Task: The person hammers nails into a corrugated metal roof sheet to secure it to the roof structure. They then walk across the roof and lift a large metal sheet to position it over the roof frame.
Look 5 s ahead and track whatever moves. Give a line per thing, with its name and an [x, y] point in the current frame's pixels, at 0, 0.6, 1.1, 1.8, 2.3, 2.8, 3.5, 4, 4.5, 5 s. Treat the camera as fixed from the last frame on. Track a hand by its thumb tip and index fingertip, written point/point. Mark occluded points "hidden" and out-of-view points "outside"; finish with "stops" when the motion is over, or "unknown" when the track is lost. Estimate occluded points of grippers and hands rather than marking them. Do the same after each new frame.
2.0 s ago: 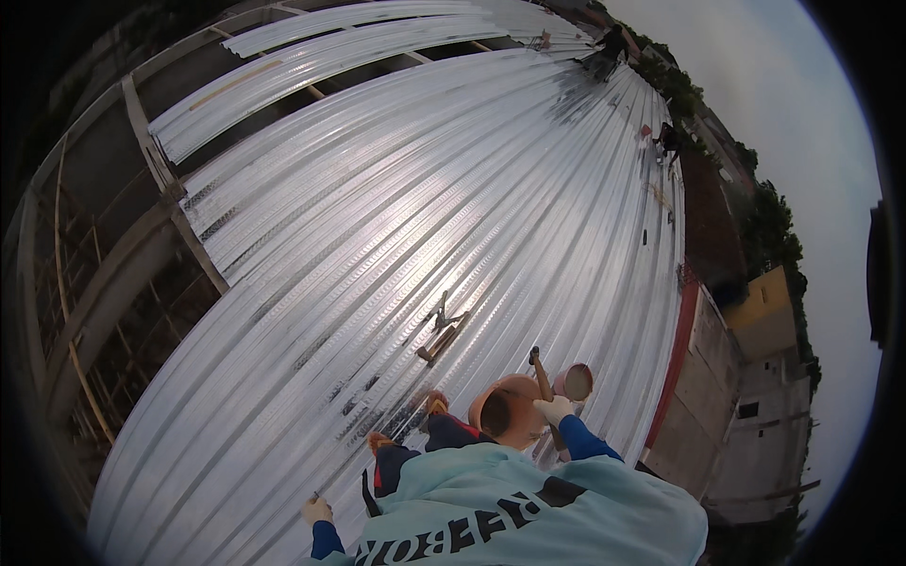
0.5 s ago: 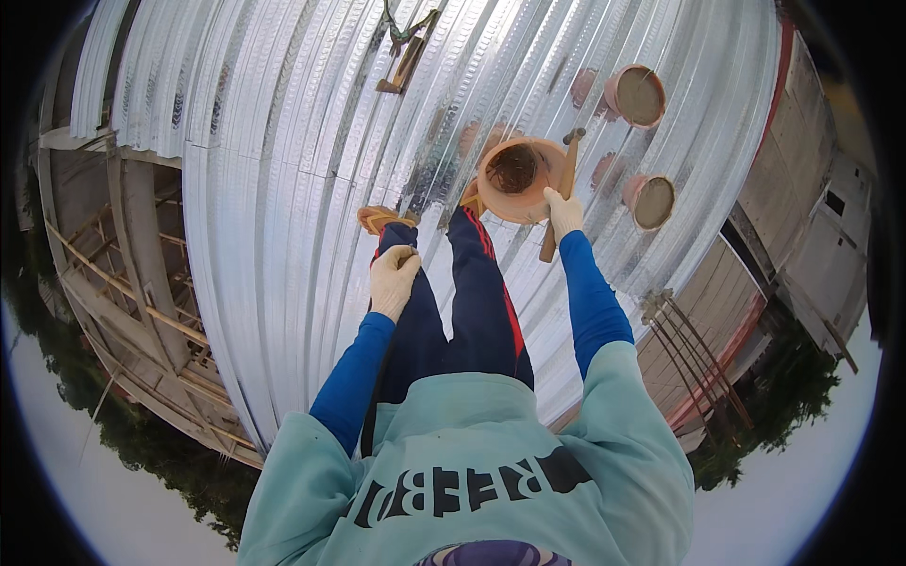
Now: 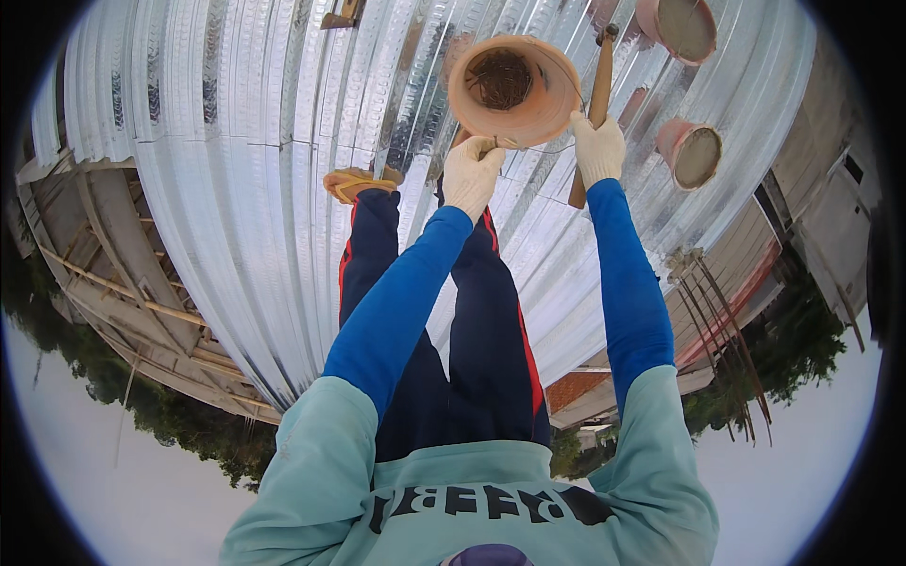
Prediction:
wooden-handled hammer: [596, 110] [529, 141] [513, 117] hidden hidden hidden hidden hidden hidden hidden
left hand: [500, 154]/[500, 154] [447, 175]/[441, 161] [299, 270]/[300, 259] [188, 262]/[200, 249] [133, 187]/[149, 180] [66, 114]/[83, 121] unknown
right hand: [579, 115]/[586, 126] [525, 166]/[536, 156] [547, 167]/[553, 157] [408, 120]/[431, 133] outside unknown

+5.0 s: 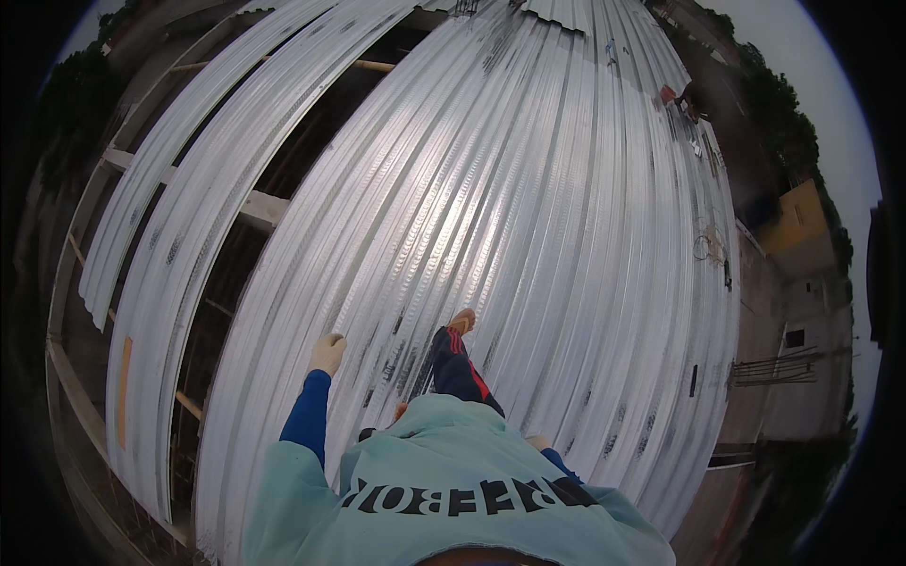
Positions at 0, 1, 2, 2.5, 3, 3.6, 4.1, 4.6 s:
left hand: [342, 343]/[341, 341] [391, 214]/[386, 223] [458, 105]/[450, 117] [458, 32]/[452, 37] [486, 34]/[483, 41] [511, 26]/[509, 33] outside [516, 1]/[515, 6]
right hand: [522, 444]/[523, 446] [552, 209]/[548, 215] [571, 87]/[569, 91] [559, 73]/[557, 76] [593, 71]/[592, 74] [561, 20]/[559, 23] [570, 28]/[568, 31] outside

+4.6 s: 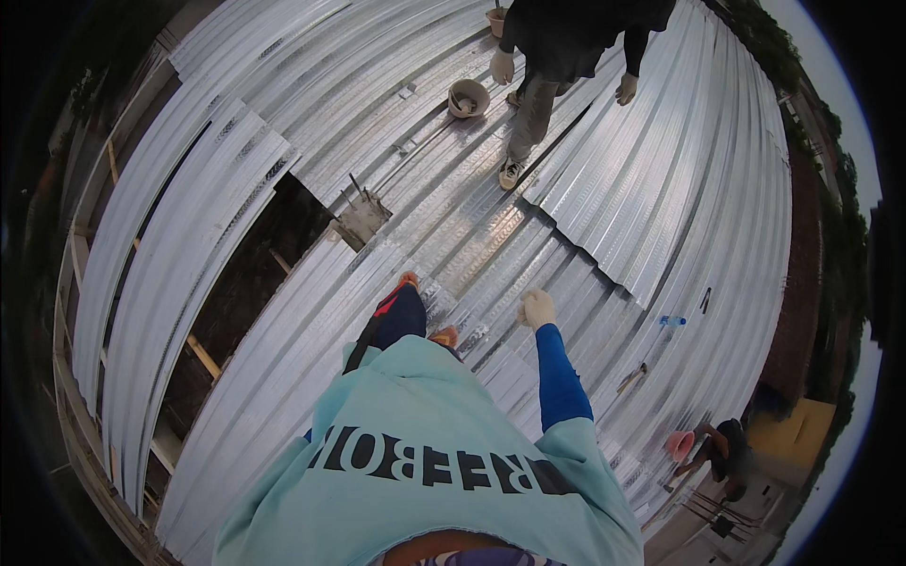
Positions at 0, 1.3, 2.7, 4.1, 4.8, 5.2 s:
left hand: [349, 402]/[350, 402] [390, 183]/[385, 191] [429, 62]/[428, 68] [543, 4]/[537, 8] outside outside
right hand: [525, 298]/[520, 300] [501, 300]/[498, 306] [560, 170]/[558, 177] [617, 77]/[613, 78] [642, 41]/[639, 42] [645, 31]/[642, 31]

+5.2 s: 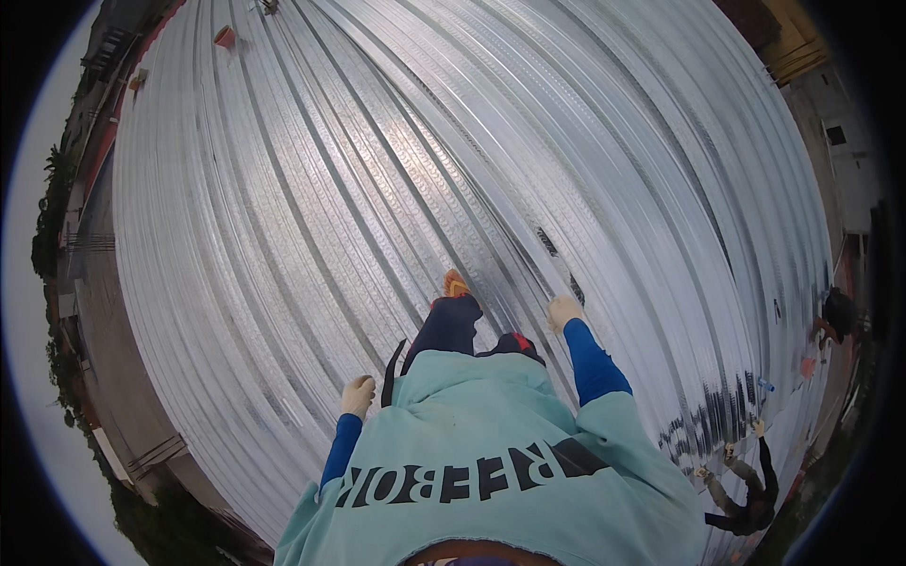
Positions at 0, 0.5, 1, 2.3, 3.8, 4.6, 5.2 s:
long corrugated metal sheet: [616, 219] [616, 219] [616, 219] [616, 219] [390, 19] outside [366, 4]
left hand: [371, 381]/[371, 378] [300, 238]/[301, 240] [287, 189]/[288, 200] [277, 17]/[280, 21] [319, 9]/[320, 6] [321, 17]/[324, 15] [336, 24]/[338, 26]
right hand: [548, 312]/[544, 316] [498, 263]/[494, 266] [420, 85]/[420, 93] [339, 22]/[330, 27] [345, 28]/[345, 29] [303, 26]/[310, 32] [316, 2]/[320, 5]

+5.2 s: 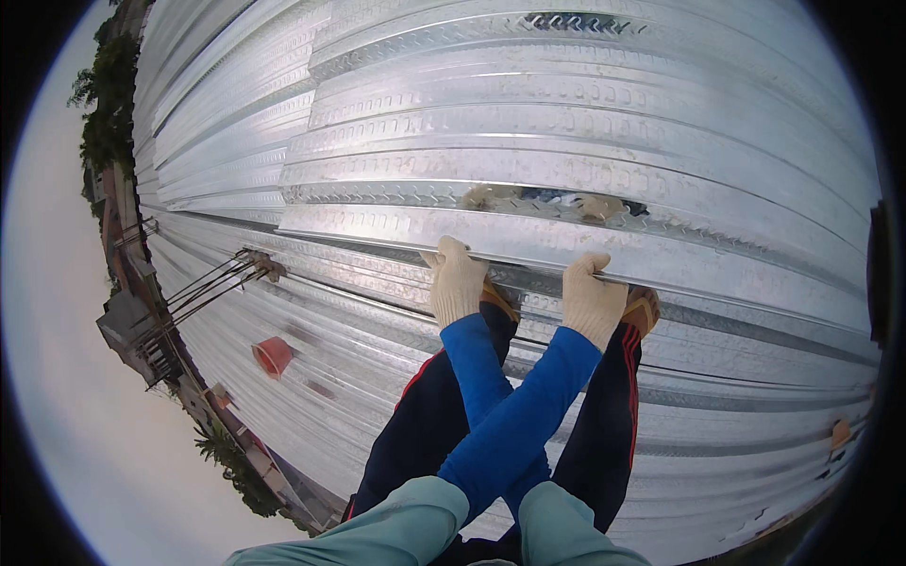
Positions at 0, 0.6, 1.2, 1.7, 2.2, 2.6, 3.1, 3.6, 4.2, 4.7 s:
long corrugated metal sheet: [595, 141] [620, 134] [707, 158] [808, 159] [779, 159] [765, 156] [813, 155] hidden hidden hidden
left hand: [609, 274]/[593, 260] [321, 178]/[308, 195] [393, 152]/[401, 163] [446, 119]/[451, 133] [534, 133]/[536, 148] [615, 122]/[616, 139] [702, 207]/[701, 189] [773, 150]/[760, 156] [863, 267]/[859, 226] unknown
right hand: [411, 247]/[421, 237] [581, 269]/[578, 260] [643, 270]/[633, 262] [741, 283]/[721, 264] [689, 424]/[683, 412] [694, 474]/[688, 470] [602, 555]/[601, 554] [847, 356]/[827, 336] unknown

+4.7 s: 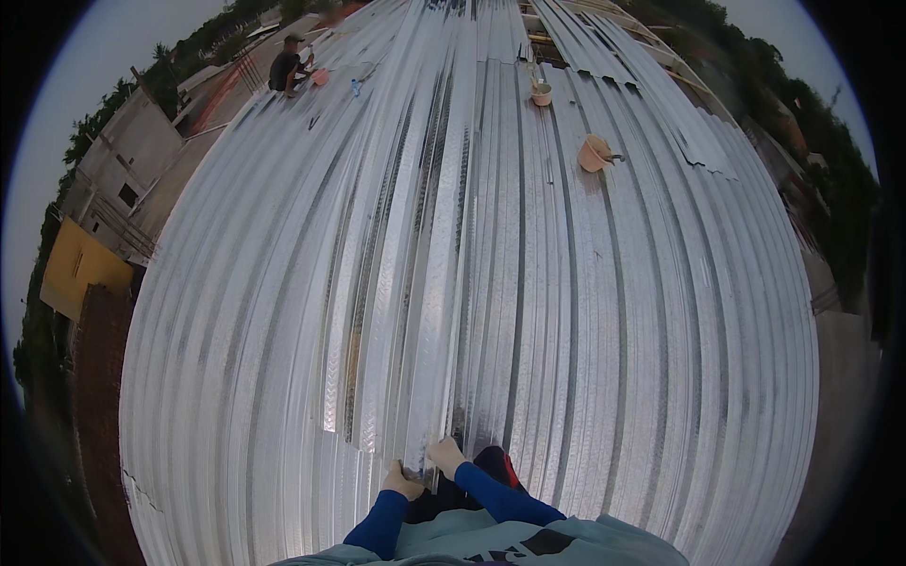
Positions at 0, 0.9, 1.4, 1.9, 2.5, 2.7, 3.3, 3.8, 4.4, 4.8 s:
long corrugated metal sheet: [411, 241] [454, 191] [444, 150] [444, 138] [439, 127] [448, 113] [453, 97] [449, 89] [453, 60] [456, 55]
left hand: [412, 462]/[413, 465] [450, 372]/[457, 375] [475, 334]/[448, 333] [455, 296]/[452, 305] [473, 257]/[465, 265] [469, 214]/[465, 226] [464, 191]/[460, 199] [436, 168]/[445, 165] [461, 125]/[465, 129] [450, 121]/[457, 122]
right hand: [430, 449]/[426, 447] [475, 370]/[471, 369] [475, 303]/[476, 308] [473, 265]/[475, 269] [487, 237]/[487, 236] [485, 223]/[482, 221] [480, 183]/[477, 180] [459, 144]/[458, 148] [475, 114]/[477, 120] [472, 102]/[473, 109]

